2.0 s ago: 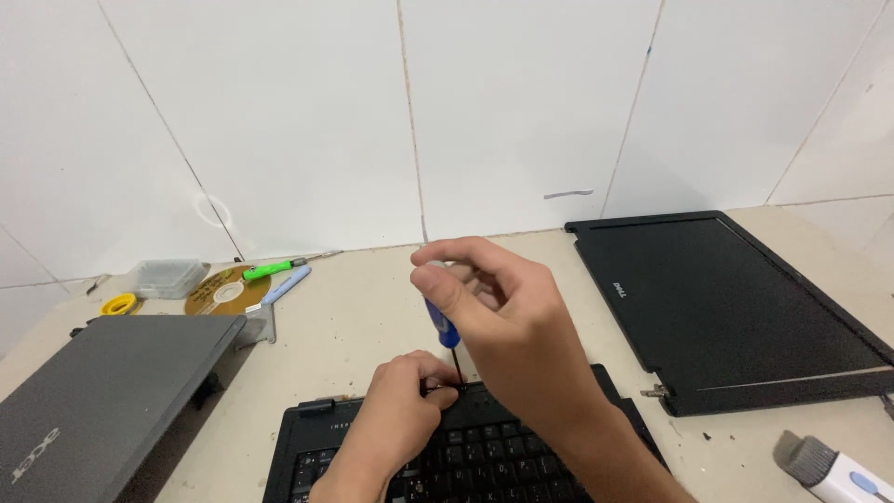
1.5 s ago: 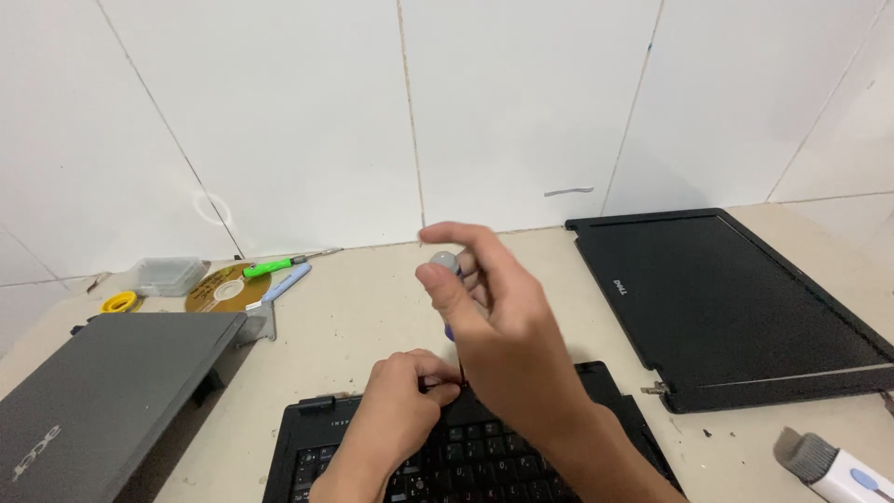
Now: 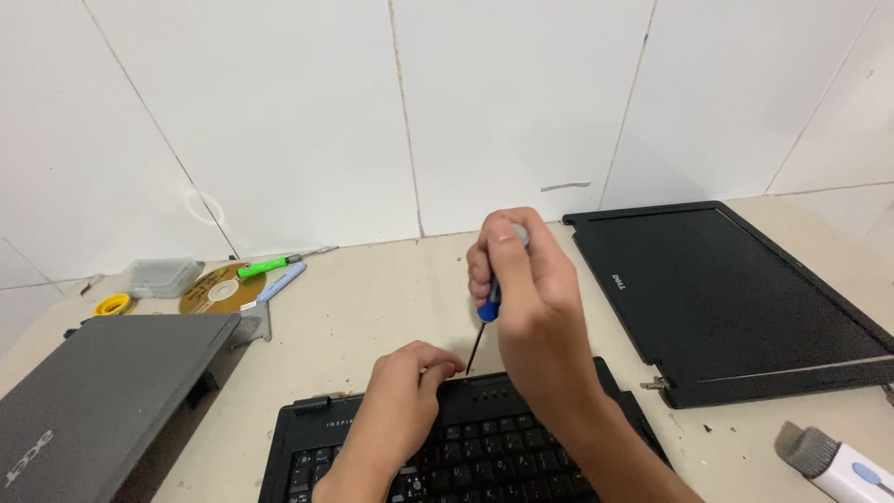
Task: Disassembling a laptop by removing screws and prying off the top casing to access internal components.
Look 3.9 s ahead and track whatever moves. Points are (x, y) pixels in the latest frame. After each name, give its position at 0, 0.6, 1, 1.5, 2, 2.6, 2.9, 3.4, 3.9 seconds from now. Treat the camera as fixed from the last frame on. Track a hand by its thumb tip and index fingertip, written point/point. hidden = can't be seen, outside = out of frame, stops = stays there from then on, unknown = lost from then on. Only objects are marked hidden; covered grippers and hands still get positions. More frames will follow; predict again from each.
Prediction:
blue and grey screwdriver: (490, 303) (745, 254) (731, 462) outside outside (775, 391) (779, 388) (430, 335) (397, 344)
left hand: (449, 365)/(466, 371) (458, 362)/(467, 366) (566, 374)/(572, 377) (709, 448)/(718, 407) (699, 438)/(683, 414) (413, 428)/(413, 383) (403, 419)/(396, 395) (390, 487)/(393, 435) (389, 468)/(412, 434)
right hand: (496, 226)/(483, 261) (819, 97)/(790, 127) (660, 433)/(647, 464) outside outside (864, 295)/(837, 287) (883, 288)/(850, 288) (484, 240)/(442, 274) (413, 260)/(384, 309)

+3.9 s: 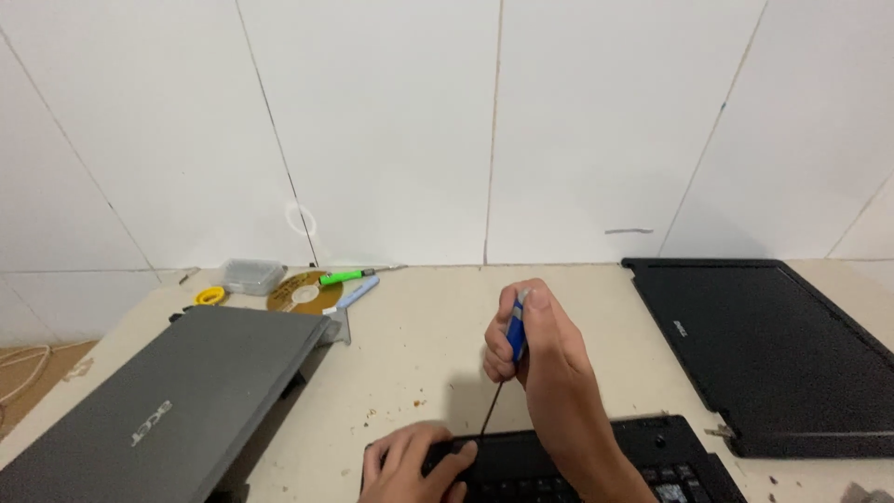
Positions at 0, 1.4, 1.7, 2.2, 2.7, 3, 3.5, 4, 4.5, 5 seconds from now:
blue and grey screwdriver: (511, 355) (538, 358) (538, 361) (522, 366) (501, 370) (497, 371) (514, 382) (525, 387) (513, 380) (521, 382)
left hand: (457, 474)/(479, 445) (459, 479)/(477, 446) (459, 481)/(476, 446) (460, 482)/(474, 446) (483, 428)/(491, 411) (478, 418)/(497, 418) (490, 425)/(493, 424) (497, 428)/(494, 429) (482, 418)/(489, 418) (492, 422)/(492, 416)
right hand: (531, 283)/(500, 323) (582, 280)/(540, 312) (586, 283)/(541, 312) (556, 292)/(519, 328) (491, 301)/(477, 337) (486, 307)/(475, 320) (502, 323)/(490, 331) (510, 328)/(497, 339) (514, 312)/(488, 337) (518, 324)/(492, 324)

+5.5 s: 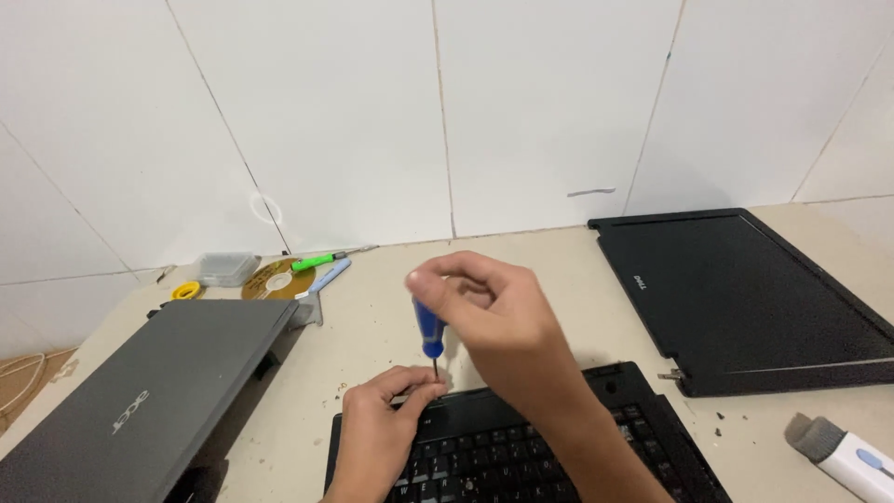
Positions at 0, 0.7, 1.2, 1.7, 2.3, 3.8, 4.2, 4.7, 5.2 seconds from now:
blue and grey screwdriver: (432, 337) (422, 339) (429, 353) (440, 346) (439, 343) (475, 330) (476, 329) (508, 311) (583, 283)
left hand: (442, 384)/(447, 386) (430, 379)/(444, 377) (439, 385)/(441, 386) (439, 385)/(452, 379) (443, 383)/(445, 381) (403, 363)/(431, 372) (402, 363)/(430, 372) (414, 364)/(437, 369) (422, 373)/(438, 372)
right hand: (422, 273)/(410, 296) (410, 289)/(386, 313) (421, 295)/(400, 340) (450, 282)/(423, 325) (435, 283)/(416, 322) (502, 262)/(472, 294) (504, 262)/(473, 292) (567, 240)/(525, 261) (679, 200)/(632, 223)

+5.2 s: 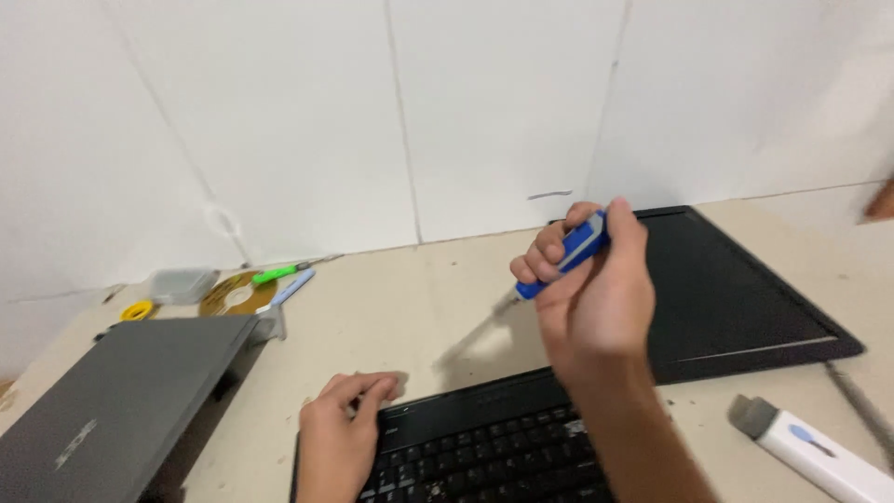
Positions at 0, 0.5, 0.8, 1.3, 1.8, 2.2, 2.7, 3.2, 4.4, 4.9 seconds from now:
blue and grey screwdriver: (532, 285) outside outside outside (657, 334) (342, 329) (331, 335) (305, 351) (289, 363) (295, 362)
left hand: (385, 382)/(401, 380) (533, 392)/(555, 371) (686, 416)/(710, 390) (619, 396)/(629, 377) (305, 439)/(320, 405) (322, 446)/(334, 396) (343, 469)/(353, 407) (334, 502)/(355, 406) outside/(359, 408) outside/(359, 409)
right hand: (616, 204)/(574, 227) outside outside outside (764, 258)/(715, 282) (346, 246)/(339, 279) (337, 243)/(320, 290) (294, 288)/(293, 333) (267, 319)/(285, 365) (276, 313)/(290, 361)

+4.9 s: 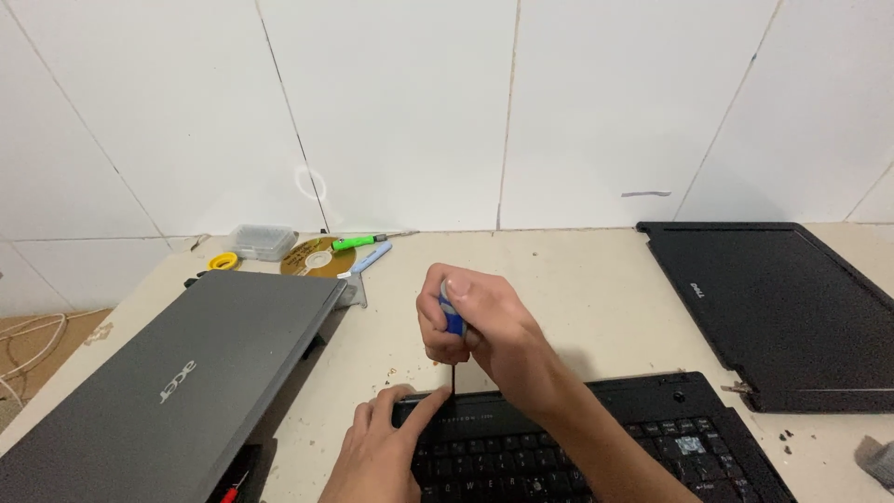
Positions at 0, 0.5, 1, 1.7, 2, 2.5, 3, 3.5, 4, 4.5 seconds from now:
blue and grey screwdriver: (454, 331) (451, 322) (438, 325) (465, 322) (456, 325) (455, 322) (461, 332) (465, 332) (474, 324) (474, 324)
left hand: (403, 478)/(448, 389) (418, 407)/(445, 350) (442, 372)/(463, 371) (459, 376)/(465, 376) (457, 377)/(453, 381) (450, 373)/(463, 368) (453, 378)/(456, 385) (461, 378)/(449, 391) (452, 375)/(466, 375) (454, 375)/(461, 380)
right hand: (443, 277)/(443, 329) (454, 227)/(444, 295) (414, 254)/(396, 288) (448, 259)/(437, 291) (423, 263)/(431, 292) (423, 251)/(418, 283) (422, 258)/(418, 301) (426, 259)/(420, 293) (453, 237)/(435, 279) (436, 253)/(434, 286)

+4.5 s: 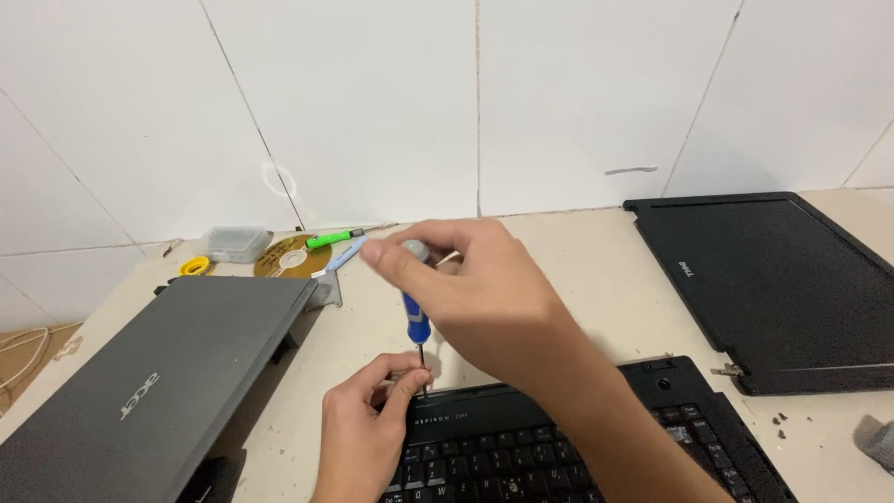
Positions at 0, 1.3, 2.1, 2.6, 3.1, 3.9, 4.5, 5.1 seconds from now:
blue and grey screwdriver: (418, 321) (399, 312) (403, 328) (403, 327) (403, 328) (403, 330) (412, 315) (413, 313)
right hand: (367, 245)/(374, 281) (339, 252)/(341, 287) (363, 264)/(345, 266) (351, 255)/(369, 317) (348, 257)/(377, 315) (355, 238)/(391, 319) (347, 256)/(355, 307) (355, 271)/(365, 307)

